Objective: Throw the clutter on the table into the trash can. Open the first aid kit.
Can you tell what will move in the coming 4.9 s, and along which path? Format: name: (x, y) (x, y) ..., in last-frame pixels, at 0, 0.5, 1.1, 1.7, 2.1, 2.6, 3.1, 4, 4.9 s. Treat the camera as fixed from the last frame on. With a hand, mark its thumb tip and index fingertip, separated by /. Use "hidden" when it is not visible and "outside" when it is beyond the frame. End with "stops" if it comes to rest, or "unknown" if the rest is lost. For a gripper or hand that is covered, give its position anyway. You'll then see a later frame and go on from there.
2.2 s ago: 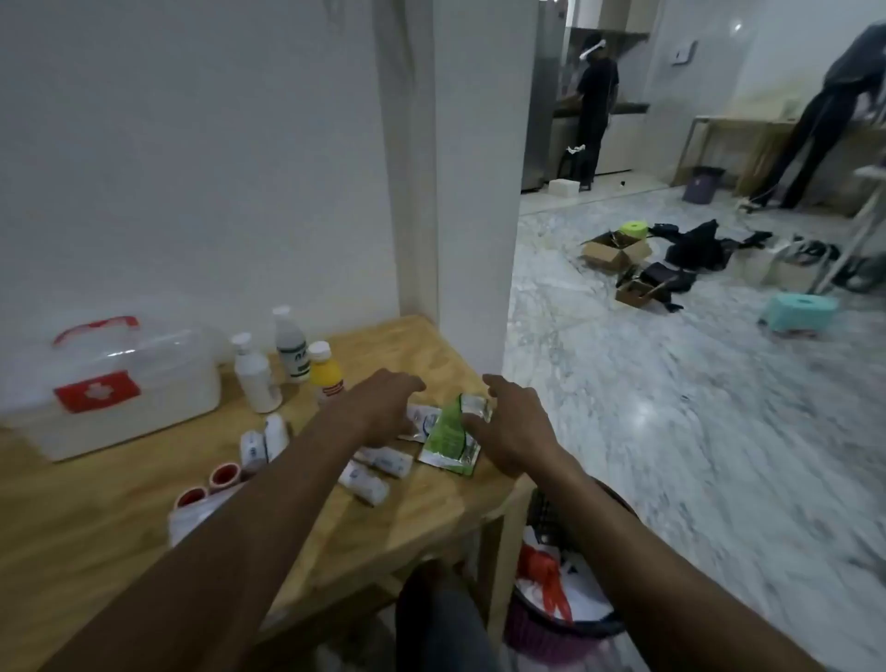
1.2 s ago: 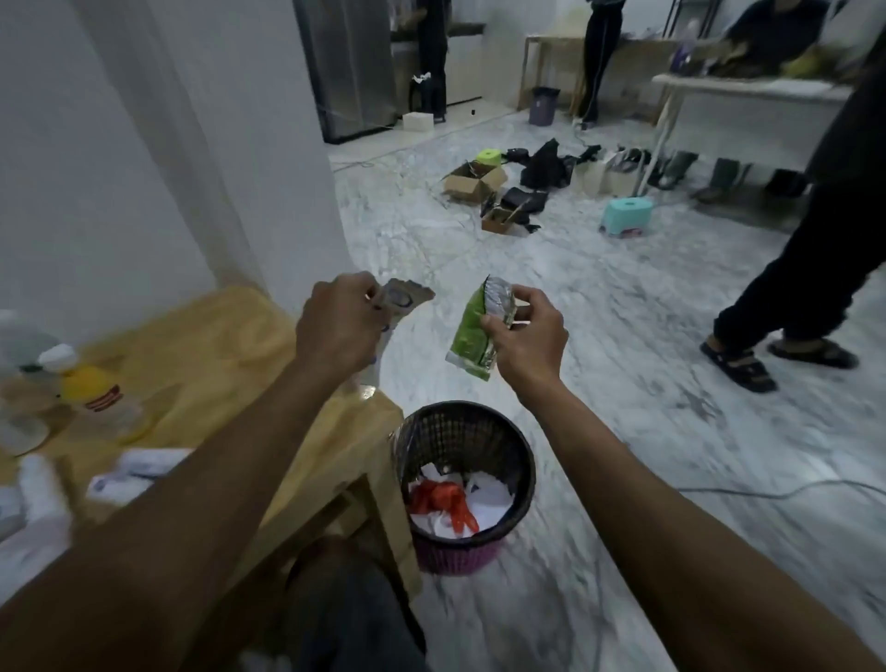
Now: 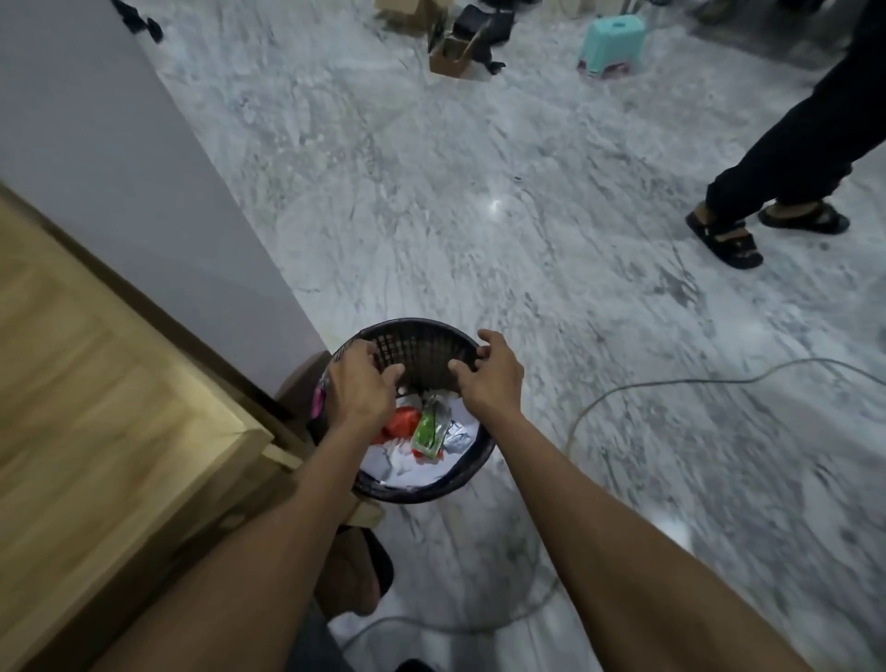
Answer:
left hand: (401, 362)/(374, 348) (408, 328)/(367, 304) unknown
right hand: (450, 359)/(477, 335) (462, 318)/(484, 281) outside unknown

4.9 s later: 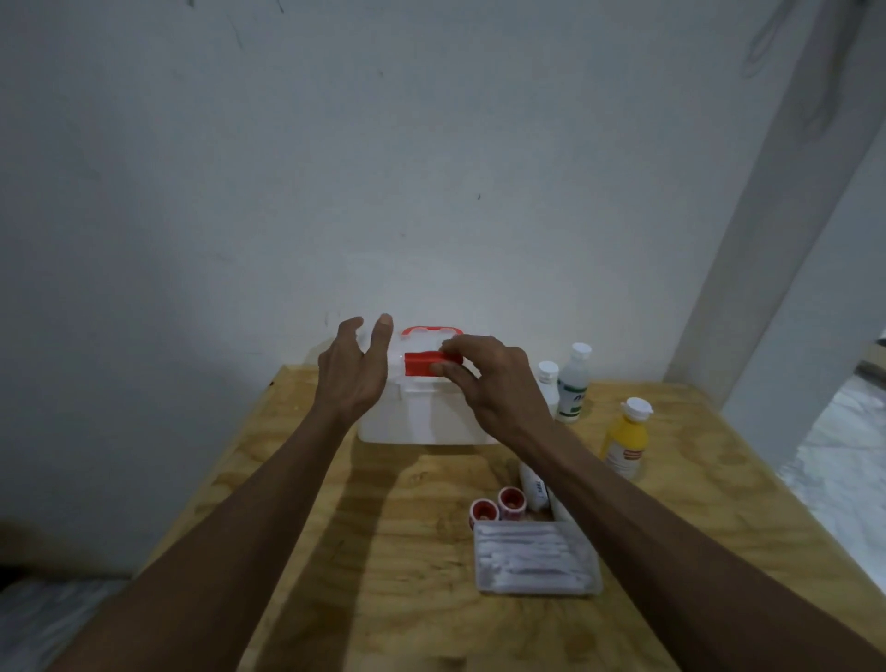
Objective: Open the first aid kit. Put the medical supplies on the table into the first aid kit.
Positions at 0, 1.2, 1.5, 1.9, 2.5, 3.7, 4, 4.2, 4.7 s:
first aid kit with clear lid and red latch: (429, 384) (438, 364) stops
clear box of cotton swabs: (534, 557) (534, 557) (534, 557) (534, 557) (534, 557) (482, 350) (475, 389) (465, 398) hidden
left hand: (386, 318)/(362, 316) (426, 358)/(392, 335) (427, 363)/(397, 337) (427, 364)/(399, 339) (425, 366)/(399, 347) (423, 367)/(400, 350) stops
right hand: (441, 364)/(445, 354) (443, 219)/(456, 212) (448, 223)/(458, 212) (460, 223)/(461, 211) (479, 323)/(476, 311) (459, 347)/(481, 297) (448, 367)/(474, 335) (446, 391)/(466, 359) (454, 392)/(464, 380)

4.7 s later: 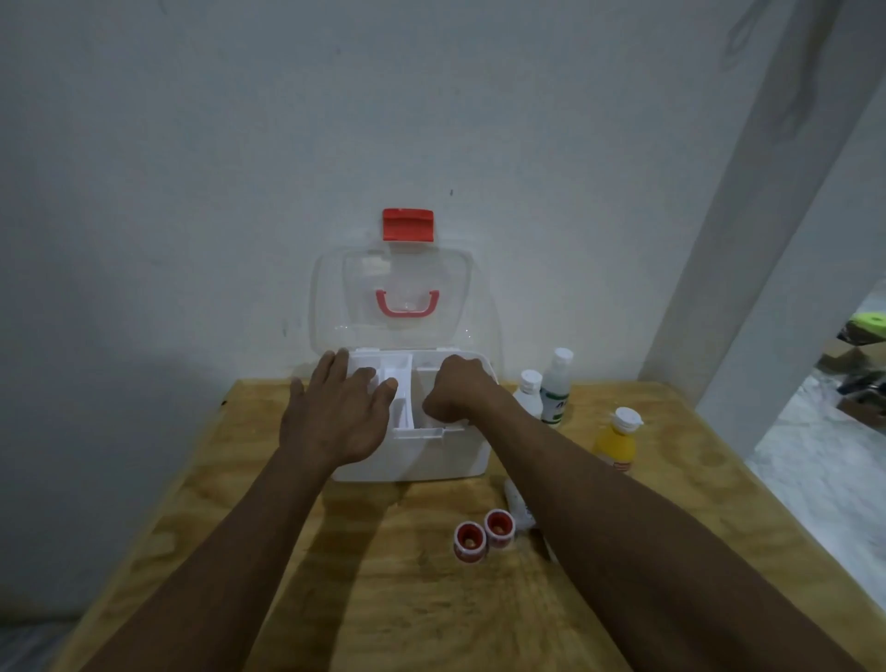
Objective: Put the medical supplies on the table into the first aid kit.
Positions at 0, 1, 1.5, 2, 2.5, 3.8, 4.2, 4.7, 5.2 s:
red and white tape roll: (469, 540) (469, 540) (469, 540) (469, 540) (469, 540) (339, 366) (343, 374) stops
red and white tape roll: (500, 527) (500, 527) (500, 527) (500, 527) (500, 527) (394, 350) (362, 359) (365, 370) (368, 369)
left hand: (389, 381)/(371, 363) (386, 382)/(372, 367) (388, 383)/(372, 367) (390, 379)/(371, 364) (471, 517)/(461, 487) (348, 370)/(342, 364) (347, 376)/(345, 366) (354, 375)/(348, 367) (372, 368)/(359, 349)
right hand: (431, 406)/(441, 392) (410, 353)/(418, 380) (412, 353)/(422, 369) (490, 422)/(481, 410) (499, 532)/(493, 512) (387, 351)/(391, 351) (357, 359)/(358, 349) (359, 368)/(360, 359) (451, 341)/(436, 329)

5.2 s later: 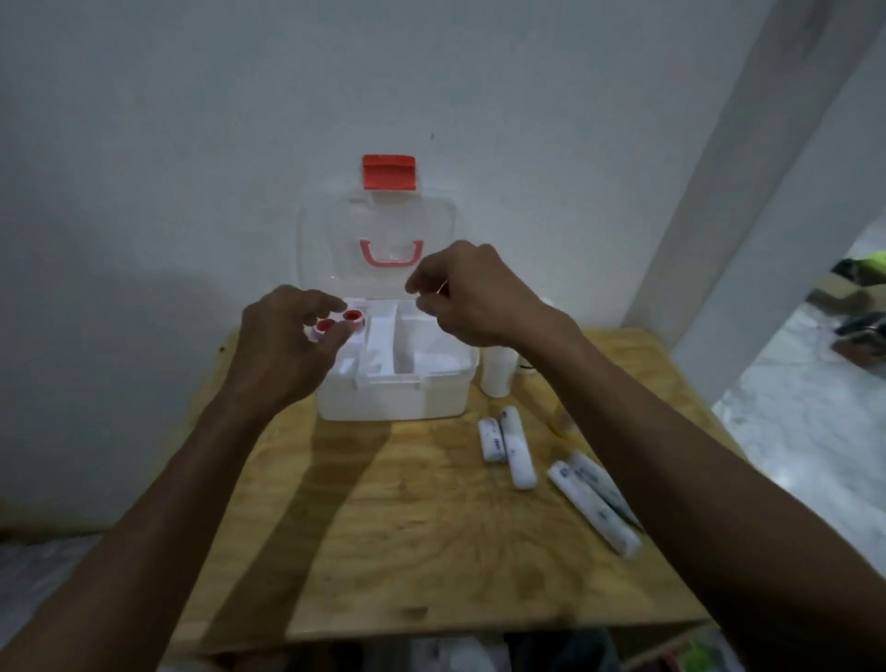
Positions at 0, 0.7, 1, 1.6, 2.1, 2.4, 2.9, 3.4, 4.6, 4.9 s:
short white bandage roll: (490, 439) (490, 439) (490, 442) (415, 402) (323, 323) (336, 343) (340, 351) hidden (330, 358) (330, 358)
long white bandage roll: (516, 448) (516, 448) (518, 455) (479, 406) (387, 311) (375, 335) (377, 344) stops
long white bandage roll: (592, 509) (592, 509) (592, 509) (592, 509) (592, 509) (592, 509) (592, 509) (592, 509) (597, 518) (529, 450)
long white bandage roll: (604, 485) hidden hidden hidden hidden hidden hidden hidden (606, 481) (580, 453)
left hand: (351, 320)/(339, 302) (500, 425)/(487, 404) (497, 444)/(491, 421) (424, 410)/(414, 379) (336, 330)/(326, 308) (348, 348)/(341, 325) (347, 352)/(333, 327) (379, 351)/(366, 326) (571, 504)/(583, 484) (511, 463)/(517, 424)
right hand: (424, 295)/(411, 282) (516, 437)/(527, 421) (512, 448)/(520, 414) (473, 409)/(483, 333) (379, 316)/(389, 262) (365, 323)/(377, 299) (378, 330)/(383, 314) (437, 330)/(427, 310) (625, 487)/(604, 463) (596, 461)/(577, 413)

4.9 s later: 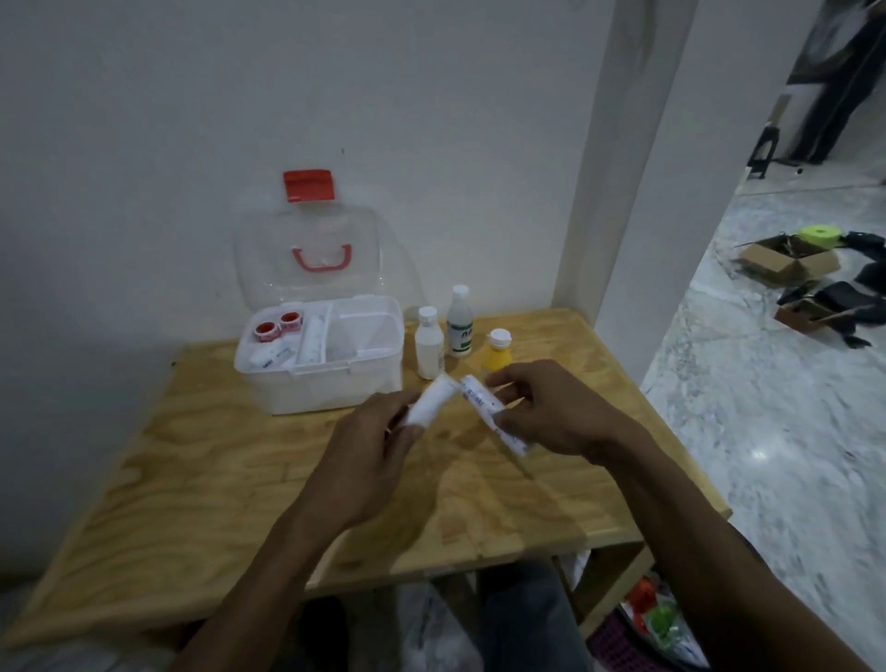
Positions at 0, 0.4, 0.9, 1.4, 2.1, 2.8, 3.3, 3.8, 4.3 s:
long white bandage roll: (428, 405) (317, 341) (334, 327) (348, 342) hidden hidden (334, 354) stops
long white bandage roll: (493, 413) (394, 325) (370, 321) (369, 337) (356, 352) stops
plain white bottle: (429, 344) (429, 344) (429, 344) (429, 344) (429, 344) (429, 344) (443, 340) (455, 337) (453, 327)
left hand: (421, 421)/(426, 389) (329, 350)/(307, 287) (343, 316)/(336, 295) (360, 341)/(360, 320) (337, 329)/(347, 315) (370, 318)/(368, 287) (444, 325)/(434, 276) (457, 336)/(458, 325) (461, 309)/(456, 302)
right hand: (499, 414)/(486, 378) (392, 333)/(389, 263) (364, 306)/(359, 288) (357, 337)/(359, 321) (369, 344)/(350, 308) (414, 295)/(400, 274) (489, 334)/(501, 299) (488, 350)/(495, 333) (496, 325)/(504, 312)

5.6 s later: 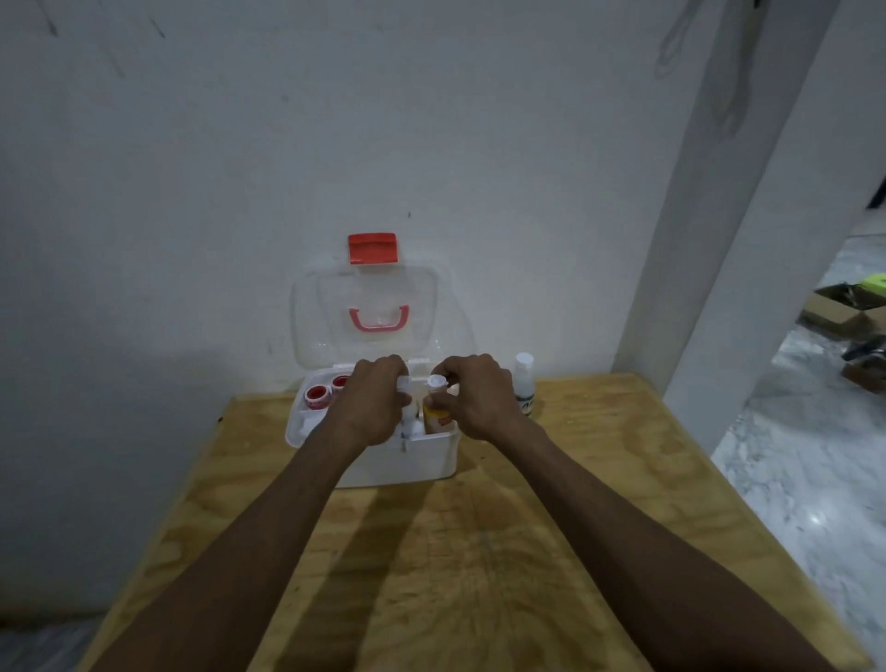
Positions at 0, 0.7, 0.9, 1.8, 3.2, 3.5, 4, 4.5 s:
white bottle with green label: (522, 385) (522, 385) (518, 385) (501, 382) (418, 386) (418, 386) (414, 379) (414, 379)
left hand: (404, 397)/(408, 377) (403, 396)/(404, 362) (404, 396)/(402, 362) (355, 402)/(343, 390) (354, 405)/(345, 383) stops
right hand: (422, 393)/(431, 379) (431, 393)/(441, 358) (443, 379)/(453, 346) (510, 356)/(504, 336) (410, 370)/(409, 354) (409, 365)/(408, 353) (385, 255)/(393, 235) (373, 238)/(383, 237)

